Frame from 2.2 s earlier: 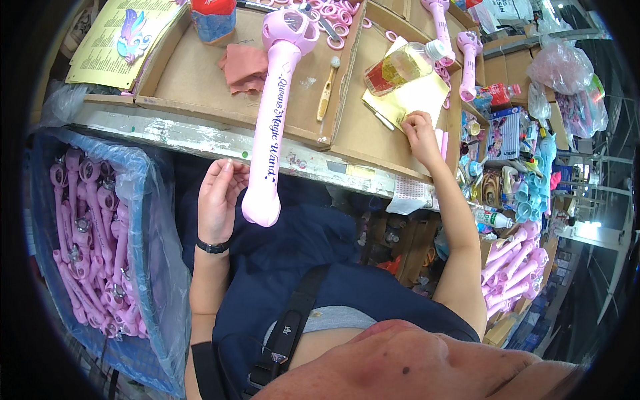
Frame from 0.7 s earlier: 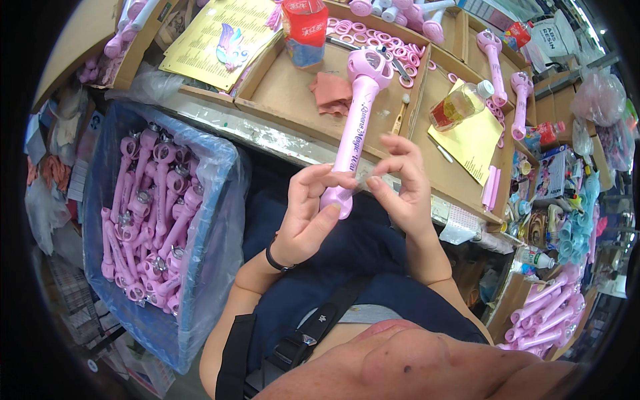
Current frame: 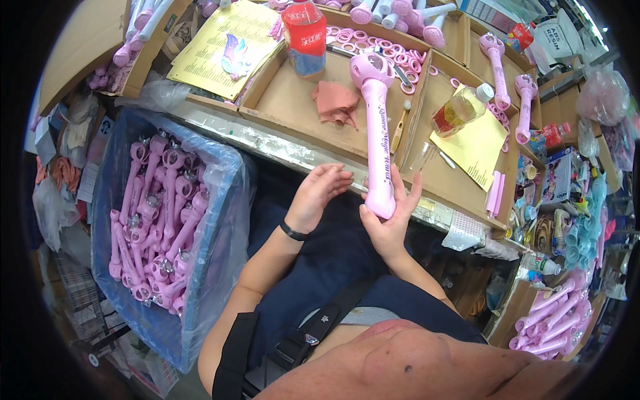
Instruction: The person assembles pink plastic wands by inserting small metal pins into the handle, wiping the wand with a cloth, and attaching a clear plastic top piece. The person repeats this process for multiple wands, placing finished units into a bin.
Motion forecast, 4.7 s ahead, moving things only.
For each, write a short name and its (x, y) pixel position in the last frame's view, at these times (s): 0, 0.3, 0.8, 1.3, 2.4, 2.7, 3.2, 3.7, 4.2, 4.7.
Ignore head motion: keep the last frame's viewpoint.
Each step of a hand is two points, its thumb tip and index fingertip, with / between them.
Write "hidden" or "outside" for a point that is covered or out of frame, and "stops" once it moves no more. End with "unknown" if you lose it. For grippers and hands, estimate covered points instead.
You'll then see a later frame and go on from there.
pink toy wand: (378, 132) (385, 138) (307, 150) (275, 188) (302, 188) (301, 188) (301, 187) (301, 190) (270, 165) (293, 108)
clear printed label sticker: (424, 158) (421, 188) (428, 183) (440, 175) (356, 180) (353, 179) (351, 178) (350, 180) (340, 200) (318, 175)
left hand: (335, 169)/(342, 163) (398, 171)/(387, 148) (271, 185)/(304, 99) (289, 202)/(276, 167) (311, 197)/(296, 166) (307, 198)/(297, 165) (307, 198)/(296, 163) (311, 204)/(296, 169) (266, 192)/(293, 138) (281, 119)/(323, 114)
right hand: (362, 208)/(412, 172) (368, 231)/(418, 204) (433, 239)/(428, 173) (430, 186)/(441, 190) (377, 180)/(383, 176) (373, 178)/(378, 176) (370, 176)/(375, 175) (359, 181)/(371, 177) (357, 215)/(355, 182) (311, 225)/(311, 199)

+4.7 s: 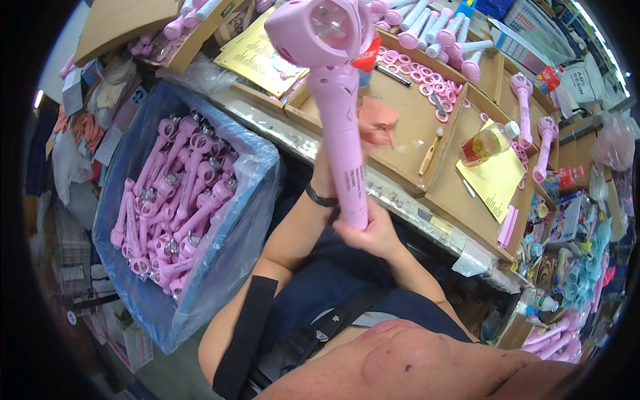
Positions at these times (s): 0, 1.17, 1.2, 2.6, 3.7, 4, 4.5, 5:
pink toy wand: (340, 115) (535, 115) (535, 112) (534, 118) stops
pink toy wand: hidden hidden hidden (162, 213) (392, 169) (395, 163) (396, 182) (398, 141)
salmon wiping cloth: (377, 121) (377, 121) (377, 121) (403, 81) (368, 140) (355, 165) (387, 145) (341, 194)
left hand: (333, 122)/(370, 126) (313, 246)/(315, 237) (298, 243)/(304, 235) (192, 258)/(183, 246) (384, 221)/(373, 194) (382, 224)/(373, 197) (382, 248)/(396, 221) (320, 195)/(331, 171)
right hand: (339, 228)/(343, 204) (544, 125)/(541, 128) (544, 125)/(542, 129) (424, 81)/(418, 76) (382, 141)/(385, 133) (377, 159)/(385, 151) (411, 141)/(393, 123) (347, 190)/(359, 170)

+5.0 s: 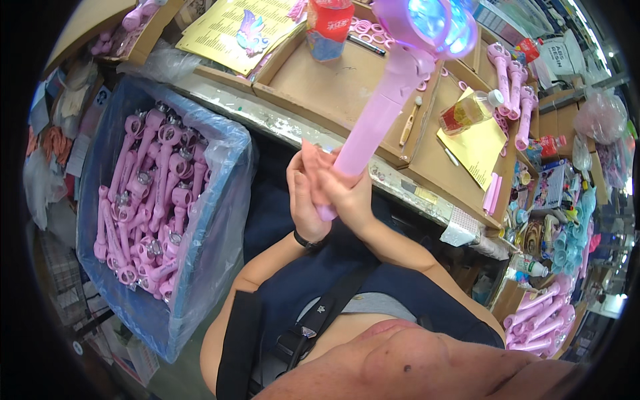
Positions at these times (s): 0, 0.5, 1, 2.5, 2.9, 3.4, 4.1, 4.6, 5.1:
pink toy wand: (378, 112) (272, 153) (296, 156) (266, 158) (246, 147) (282, 177) (312, 173) (324, 199) (328, 208)
salmon wiping cloth: (320, 172) (326, 234) (343, 234) (335, 249) (343, 237) (379, 182) (356, 146) (390, 130) (408, 163)
left hand: (299, 176)/(308, 148) (241, 116)/(258, 99) (284, 119)/(282, 119) (196, 148)/(247, 97) (170, 144)/(216, 96) (258, 136)/(293, 136) (327, 157)/(313, 148) (305, 155)/(347, 174) (329, 178)/(358, 182)
right hand: (327, 168)/(338, 145) (334, 231)/(324, 214) (327, 212)/(322, 189) (335, 232)/(321, 210) (341, 195)/(317, 202) (389, 165)/(352, 154) (335, 139)/(360, 105) (353, 117)/(349, 102) (401, 124)/(351, 111)

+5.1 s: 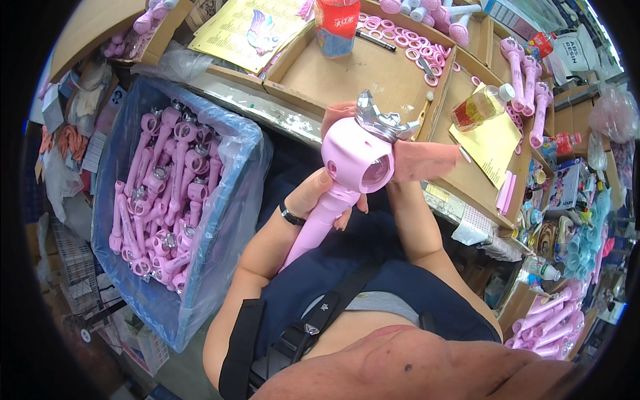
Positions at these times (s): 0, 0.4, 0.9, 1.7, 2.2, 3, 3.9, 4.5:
pink toy wand: (334, 202) (334, 188) (335, 187) (326, 183) (327, 171) (323, 192) (314, 178) (320, 182)
salmon wiping cloth: (415, 158) (400, 170) (394, 165) (424, 96) (392, 102) stops
small white-handled blade tool: (465, 154) (465, 154) (465, 154) (465, 154) (465, 154) (465, 154) (461, 153) (370, 175)
left hand: (334, 173)/(365, 177) (361, 182)/(348, 153) (336, 165)/(351, 166) (303, 139)/(355, 155) (323, 120)/(359, 141) (325, 129)/(367, 150) (303, 134)/(339, 141) (316, 140)/(338, 147)
right hand: (408, 119)/(357, 107) (369, 155)/(361, 133) (390, 146)/(367, 130) (406, 93)/(402, 93) (375, 144)/(400, 115) (379, 142)/(379, 105) (464, 163)/(470, 165) (382, 187)/(385, 180)

